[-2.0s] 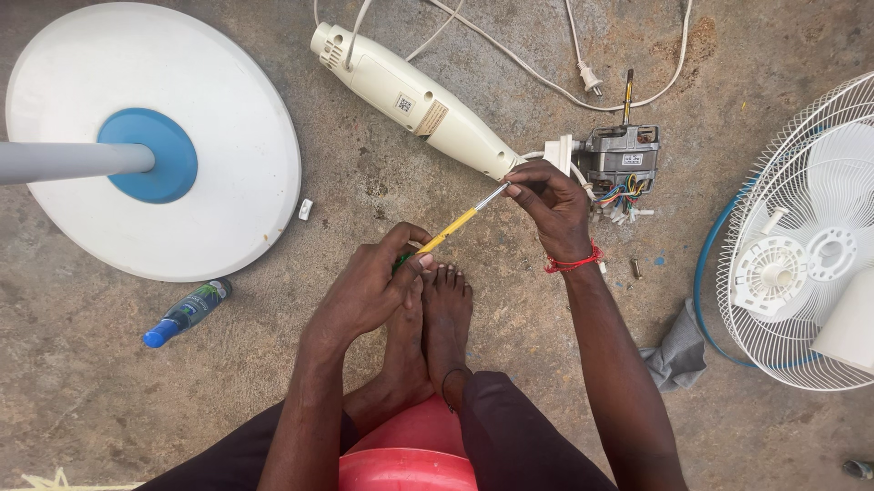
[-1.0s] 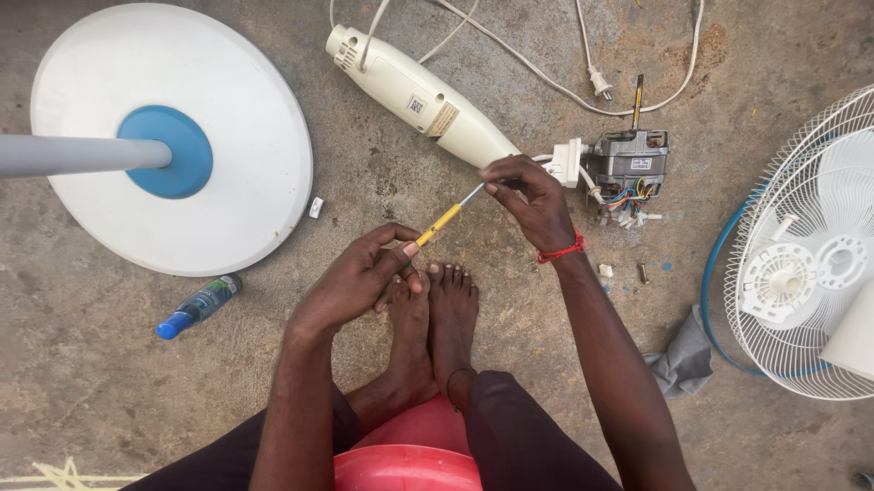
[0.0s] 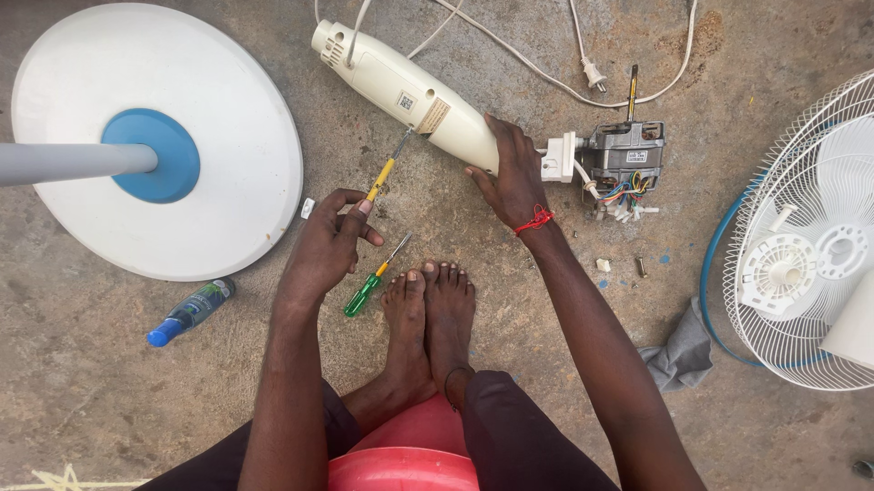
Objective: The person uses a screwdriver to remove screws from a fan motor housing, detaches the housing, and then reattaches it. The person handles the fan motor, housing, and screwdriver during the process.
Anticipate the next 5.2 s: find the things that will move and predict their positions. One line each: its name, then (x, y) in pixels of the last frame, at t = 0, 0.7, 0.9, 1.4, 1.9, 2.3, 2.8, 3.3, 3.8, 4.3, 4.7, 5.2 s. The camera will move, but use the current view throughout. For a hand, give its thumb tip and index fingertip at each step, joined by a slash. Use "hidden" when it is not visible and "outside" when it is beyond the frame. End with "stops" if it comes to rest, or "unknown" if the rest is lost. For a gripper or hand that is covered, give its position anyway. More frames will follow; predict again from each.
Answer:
long green-handled screwdriver with yellow shaft: (374, 190) (383, 177) (384, 174) (385, 167) (373, 161) (377, 165) (374, 161) (381, 163) (376, 161) (386, 169) stops
left hand: (366, 205)/(367, 200) (376, 188)/(377, 184) (383, 194)/(377, 182) (374, 188)/(369, 159) (363, 188)/(354, 173) (369, 182)/(363, 177) (370, 182)/(359, 170) (385, 185)/(368, 166) (371, 178)/(333, 150) (367, 188)/(346, 176) (372, 190)/(349, 160) (364, 190)/(372, 191)
right hand: (467, 173)/(490, 117) (473, 171)/(488, 116) (472, 172)/(488, 118) (460, 166)/(486, 106) (445, 147)/(463, 81) stops

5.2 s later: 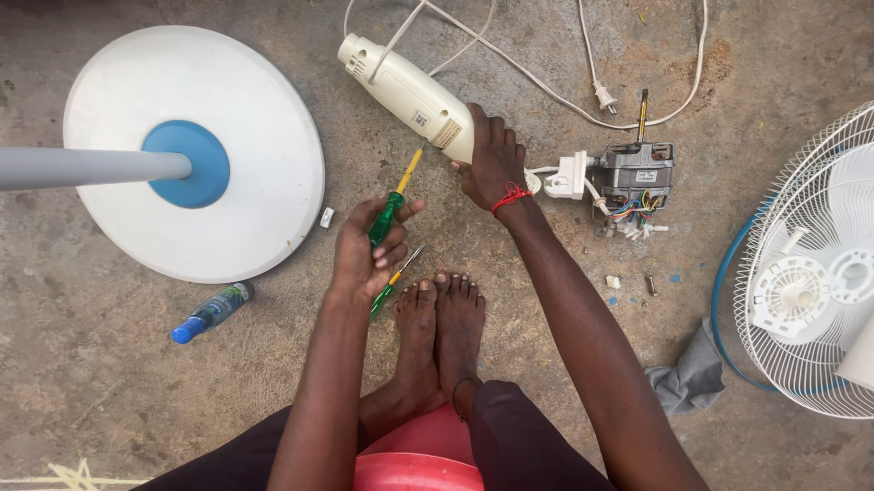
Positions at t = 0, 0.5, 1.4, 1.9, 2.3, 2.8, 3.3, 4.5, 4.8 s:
left hand: (382, 203)/(389, 204) (399, 195)/(385, 165) (352, 191)/(372, 176) (403, 212)/(390, 173) (378, 200)/(394, 201) (387, 197)/(387, 179) (396, 213)/(390, 193) (366, 204)/(377, 194) (390, 204)/(410, 205)

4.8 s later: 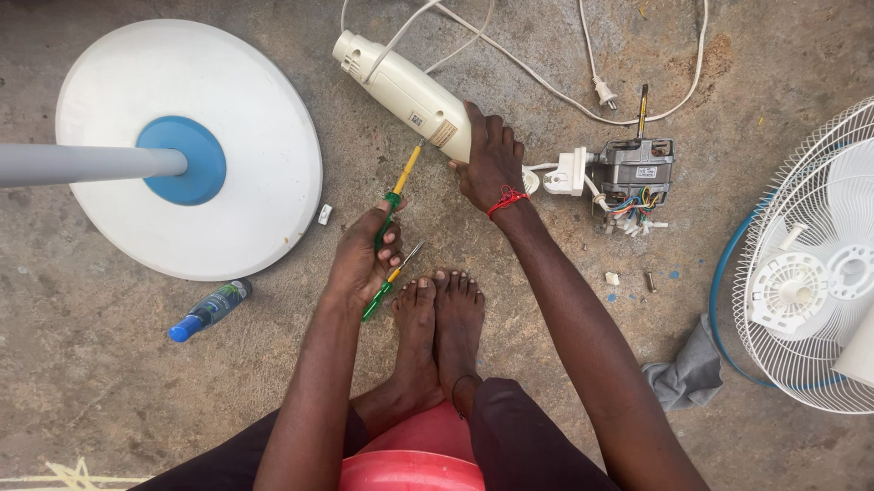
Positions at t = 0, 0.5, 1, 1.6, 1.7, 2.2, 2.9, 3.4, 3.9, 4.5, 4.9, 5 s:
long green-handled screwdriver with yellow shaft: (399, 188) (400, 186) (399, 188) (397, 185) (398, 186) (399, 184) (401, 191) (354, 232) (321, 202) (263, 197) (501, 282) (499, 289)
cream plastic fan housing with power cord: (432, 113) (434, 112) (433, 114) (433, 114) (433, 115) (435, 114) (430, 119) (431, 156) (447, 210) (437, 220) stops
left hand: (385, 202)/(406, 203) (382, 193)/(384, 189) (390, 202)/(399, 191) (395, 206)/(390, 182) (397, 207)/(391, 182) (396, 208)/(394, 181) (401, 215)/(393, 191) (354, 252)/(343, 244) (364, 220)/(329, 212) (274, 195)/(296, 209) (492, 290)/(499, 280) (494, 291)/(507, 287)
right hand: (453, 170)/(471, 105) (455, 169)/(475, 104) (455, 170)/(472, 105) (454, 172)/(472, 105) (454, 171)/(473, 104) (455, 171)/(473, 106) (457, 179)/(469, 106) (464, 202)/(457, 135) (484, 229)/(447, 184) (494, 288)/(489, 269) (571, 280)/(569, 275) (611, 254)/(610, 248)

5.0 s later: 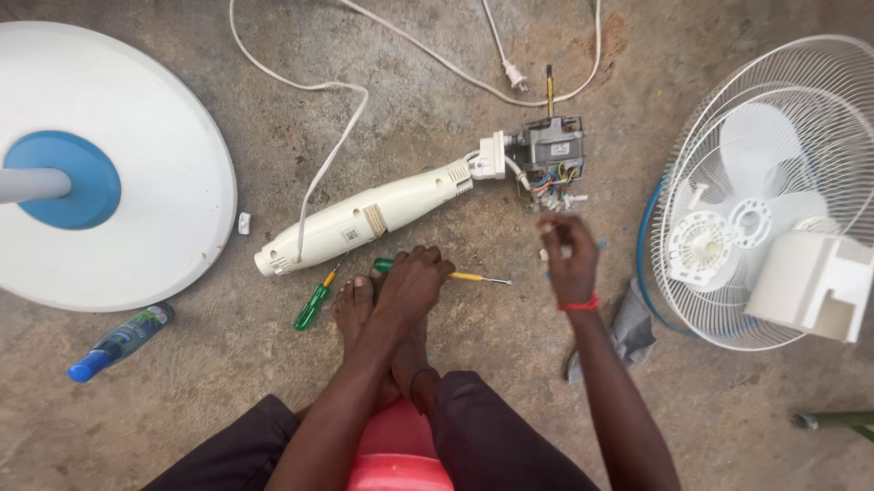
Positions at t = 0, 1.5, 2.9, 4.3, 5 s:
cream plastic fan housing with power cord: (369, 218) (380, 203) (386, 189) (366, 192) (374, 220)
grey metal fan motor: (554, 145) (566, 125) (562, 138) (528, 111) (518, 120)
left hand: (438, 277)/(450, 272) (453, 200)/(455, 150) (486, 180)/(462, 148) (475, 165)/(447, 131) (477, 178)/(442, 152)
right hand: (542, 226)/(541, 220) (507, 166)/(493, 142) (586, 148)/(610, 128) (520, 143)/(555, 88) (517, 145)/(541, 104)

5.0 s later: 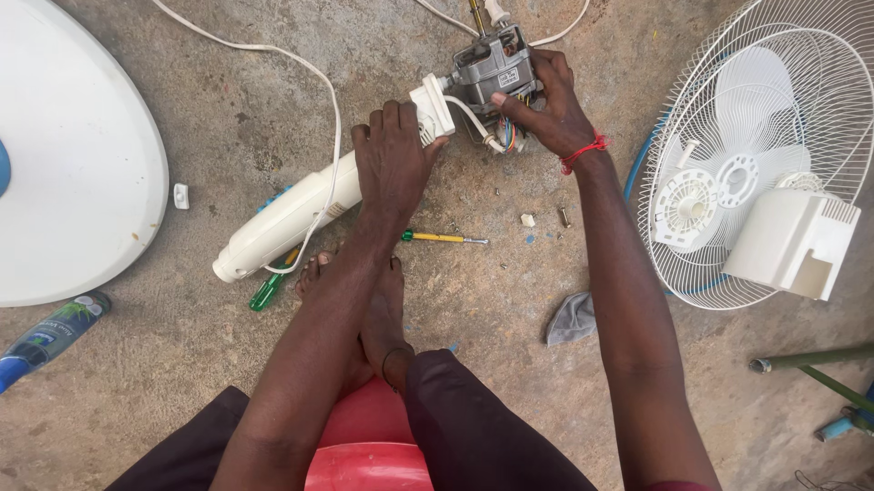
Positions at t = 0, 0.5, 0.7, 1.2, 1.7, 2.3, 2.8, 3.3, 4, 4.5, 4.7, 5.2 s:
small metal bolt: (564, 217) (564, 217) (568, 219) (506, 214) (408, 209) (405, 207) (406, 203) (402, 204) (396, 171) (399, 105) stops
left hand: (448, 143)/(408, 111) (433, 148)/(402, 92) (428, 157)/(395, 87) (462, 235)/(460, 185) (400, 214)/(404, 208) (395, 205)/(399, 207) (391, 203)/(397, 208) (391, 203)/(396, 206) (391, 173)/(390, 159) (401, 101)/(392, 93) stops
right hand: (494, 104)/(522, 54) (582, 166)/(584, 158) (572, 223)/(584, 211) (516, 225)/(517, 213) (427, 219)/(425, 197) (432, 196)/(420, 188) (436, 189)/(422, 189) (417, 221)/(412, 198) (432, 183)/(426, 175) (426, 159)/(427, 137) (423, 155)/(424, 134) (423, 154)/(418, 138)

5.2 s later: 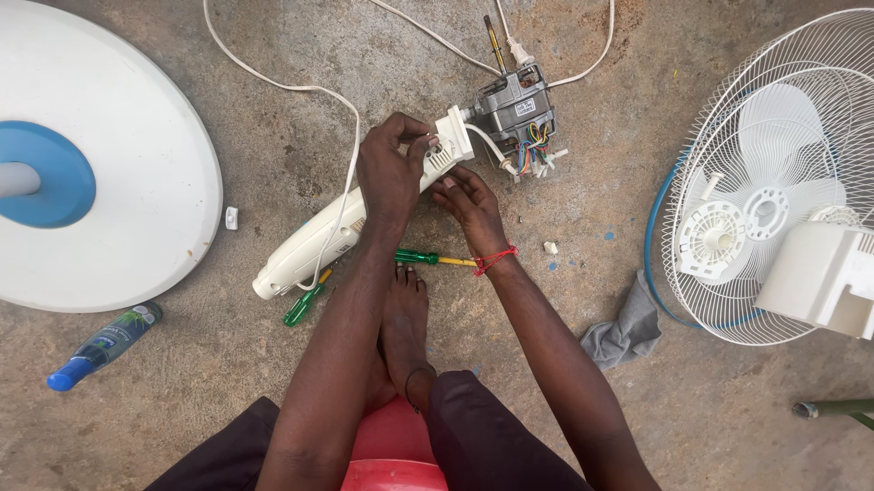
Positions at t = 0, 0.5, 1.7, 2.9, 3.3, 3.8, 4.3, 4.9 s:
cream plastic fan housing with power cord: (355, 214) (356, 213) (357, 214) (351, 175) (352, 179) (346, 177) stops
left hand: (431, 140)/(423, 135) (437, 146)/(427, 141) (436, 143)/(430, 138) (455, 136)/(442, 130) (447, 125)/(437, 119) (433, 181)/(436, 108) (422, 169)/(444, 120) (417, 164)/(442, 119)
right hand: (450, 183)/(445, 168) (448, 181)/(444, 167) (447, 184)/(443, 165) (439, 166)/(441, 145) (432, 161)/(449, 131) (464, 142)/(446, 134) (470, 128)/(450, 142) (482, 134)/(455, 139)

